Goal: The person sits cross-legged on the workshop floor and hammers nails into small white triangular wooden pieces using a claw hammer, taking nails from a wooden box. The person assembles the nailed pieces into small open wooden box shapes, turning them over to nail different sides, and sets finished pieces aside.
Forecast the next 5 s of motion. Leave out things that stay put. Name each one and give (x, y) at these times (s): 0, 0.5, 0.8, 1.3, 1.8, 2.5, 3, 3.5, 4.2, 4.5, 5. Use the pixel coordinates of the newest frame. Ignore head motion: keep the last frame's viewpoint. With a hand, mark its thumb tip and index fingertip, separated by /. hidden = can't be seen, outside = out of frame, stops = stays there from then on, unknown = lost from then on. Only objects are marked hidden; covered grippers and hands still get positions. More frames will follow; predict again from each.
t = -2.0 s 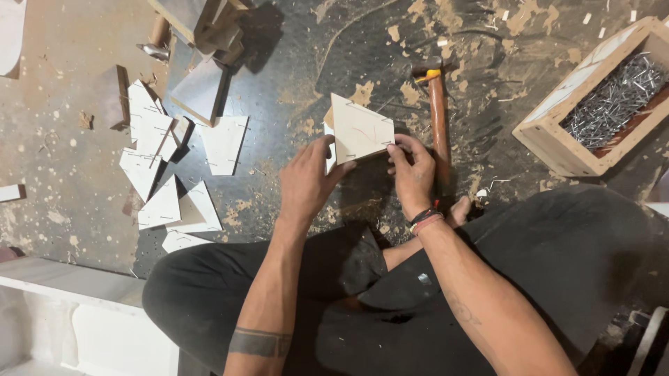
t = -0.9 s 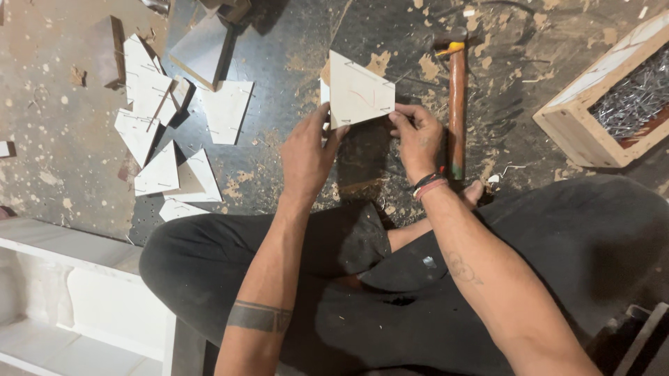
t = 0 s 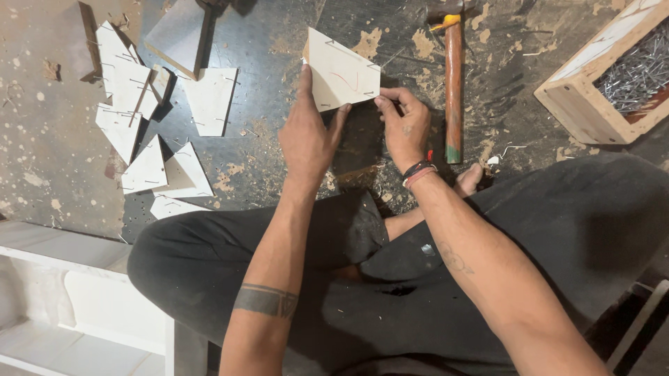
white trapezoid wooden box assembly: (340, 75) (311, 88) (309, 75) (308, 73) (297, 75) (295, 65) (304, 50) (305, 41) (300, 36) stops
claw hammer with wooden handle: (454, 84) (454, 84) (454, 84) (454, 84) (454, 84) (454, 84) (413, 103) (470, 123) (394, 108) (367, 118) (364, 117)
left hand: (348, 105)/(299, 67) (324, 116)/(272, 84) (323, 108)/(267, 74) (322, 108)/(268, 70) (317, 112)/(255, 75) (301, 90)/(254, 64) (312, 77)/(273, 58) (314, 69)/(279, 51) (312, 62)/(279, 49) stops
right hand: (377, 96)/(376, 91) (355, 102)/(353, 95) (358, 105)/(355, 88) (355, 100)/(355, 87) (346, 96)/(347, 92) (373, 95)/(389, 65) (395, 135)/(414, 116) (403, 162)/(424, 136) (376, 136)/(381, 120) (355, 146)/(359, 138) (356, 136)/(360, 132)

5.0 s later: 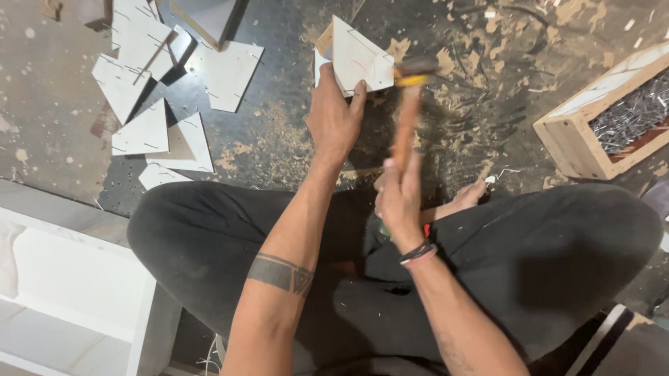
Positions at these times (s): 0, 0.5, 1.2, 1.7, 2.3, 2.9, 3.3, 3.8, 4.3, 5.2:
white trapezoid wooden box assembly: (356, 59) (356, 60) (356, 57) (355, 56) (357, 51) (361, 55) (362, 55) (362, 52) (360, 55) (375, 101)
claw hammer with wooden handle: (403, 141) (402, 150) (393, 154) (392, 152) (400, 134) (437, 124) (458, 115) (391, 136) (426, 135) (443, 118)
left hand: (362, 84)/(333, 68) (354, 102)/(336, 73) (356, 101)/(352, 70) (354, 90)/(354, 73) (356, 86)/(352, 76) (354, 99)/(353, 52) (354, 98)/(355, 50) (352, 100)/(352, 47) (352, 97)/(324, 31) (381, 111)/(357, 63)
right hand: (394, 157)/(396, 153) (395, 172)/(388, 163) (389, 183)/(383, 172) (388, 180)/(382, 166) (405, 169)/(413, 130) (430, 170)/(438, 133) (447, 156)/(454, 123) (397, 171)/(401, 145) (420, 165)/(422, 141) (426, 130)/(454, 95)

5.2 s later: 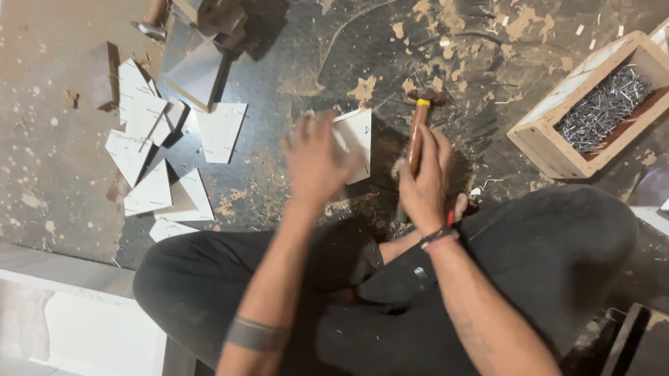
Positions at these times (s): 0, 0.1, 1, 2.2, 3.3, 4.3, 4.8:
white trapezoid wooden box assembly: (352, 143) (359, 136) (364, 123) (387, 121) (390, 116) (398, 109) (398, 107)
left hand: (359, 151)/(331, 113) (379, 154)/(347, 113) (363, 158)/(356, 105) (395, 164)/(381, 103) (411, 159)/(383, 100) (413, 158)/(375, 103) (417, 154)/(379, 105)
right hand: (406, 162)/(423, 128) (391, 141)/(390, 102) (383, 157)/(385, 138) (407, 148)/(406, 143) (429, 131)/(437, 115) (410, 136)/(409, 131) (413, 134)/(411, 131)

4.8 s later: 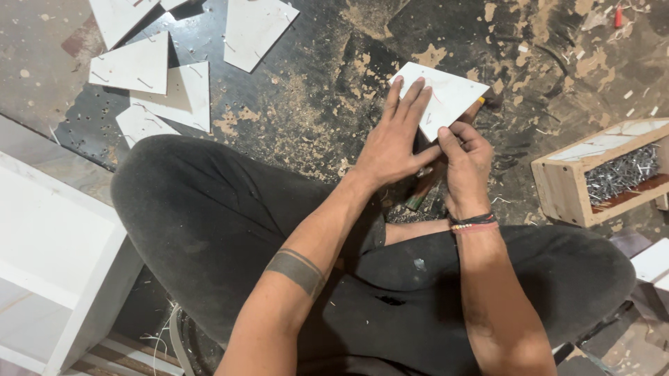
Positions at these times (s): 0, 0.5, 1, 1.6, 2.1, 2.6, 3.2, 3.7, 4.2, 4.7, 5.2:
white trapezoid wooden box assembly: (440, 98) (437, 99) (433, 97) (426, 99) (426, 101) (421, 102) (418, 104) (420, 105) (421, 106) (424, 107) (416, 118)
claw hammer with wooden handle: (447, 146) (447, 146) (447, 146) (447, 146) (510, 156) (484, 176) (472, 173) (489, 158) (518, 155) (474, 168) (485, 180)
left hand: (436, 150)/(424, 87) (437, 145)/(424, 90) (428, 142)/(420, 91) (423, 144)/(417, 94) (421, 145)/(416, 95) (420, 148)/(417, 98) (417, 152)/(414, 101) (417, 151)/(414, 104) (414, 151)/(413, 103) (415, 153)/(412, 103) (378, 106)/(371, 67)
right hand: (442, 130)/(439, 126) (442, 129)/(437, 127) (435, 130)/(425, 119) (431, 154)/(451, 142) (478, 185)/(502, 159) (483, 212)/(483, 184) (483, 206)/(491, 169) (500, 201)/(510, 154) (500, 189)/(518, 154) (491, 203)/(495, 163) (479, 196)/(480, 175)

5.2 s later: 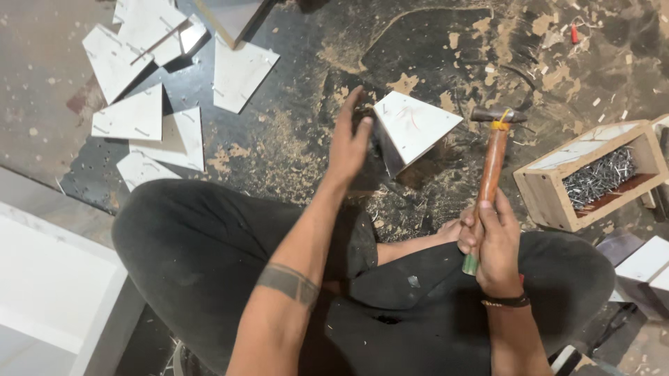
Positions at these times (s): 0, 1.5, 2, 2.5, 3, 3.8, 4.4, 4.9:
white trapezoid wooden box assembly: (412, 131) (443, 133) (448, 132) (451, 127) (413, 115) (405, 121) stops
claw hammer with wooden handle: (488, 186) (491, 182) (486, 181) (486, 181) (486, 181) (453, 194) (458, 196) (486, 194)
left hand: (374, 123)/(364, 86) (406, 156)/(399, 122) (421, 161)/(416, 116) (419, 156)/(411, 117) (405, 138)/(405, 88) (408, 148)/(410, 97) (410, 144)/(408, 96) (405, 141)/(405, 94)
right hand: (485, 202)/(483, 181) (481, 207)/(484, 181) (476, 207)/(481, 180) (478, 204)/(480, 179) (477, 202)/(480, 176) (451, 211)/(450, 188) (457, 218)/(457, 192) (477, 215)/(476, 195)

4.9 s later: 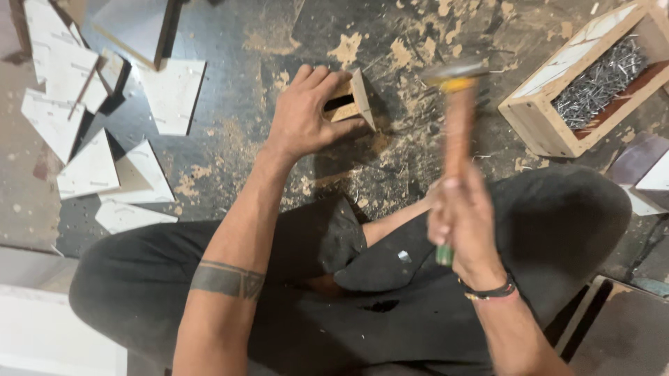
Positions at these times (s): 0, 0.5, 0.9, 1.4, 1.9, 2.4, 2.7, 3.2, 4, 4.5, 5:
white trapezoid wooden box assembly: (347, 101) (348, 100) (350, 98) (350, 97) (353, 97) (358, 50) (362, 85) (368, 85) (367, 60) (369, 58) (373, 50)
claw hammer with wooden handle: (455, 159) (413, 176) (424, 175) (403, 180) (423, 174) (424, 126) (423, 126) (422, 125) (429, 121) (413, 153) (420, 159)
left hand: (358, 124)/(343, 74) (361, 127)/(343, 76) (362, 126)/(344, 73) (364, 126)/(347, 75) (363, 123)/(348, 72) (351, 98)/(315, 49) (353, 136)/(317, 117) (367, 174)/(367, 164) (355, 106)/(356, 96) (360, 110)/(354, 103) (364, 105)/(359, 96)
right hand: (448, 184)/(445, 161) (429, 180)/(403, 169) (437, 183)/(407, 170) (417, 175)/(385, 176) (429, 174)/(409, 170) (418, 135)/(416, 124) (416, 133)/(414, 122) (411, 133)/(413, 120) (421, 132)/(425, 110) (415, 193)/(427, 154) (423, 194)/(431, 156)

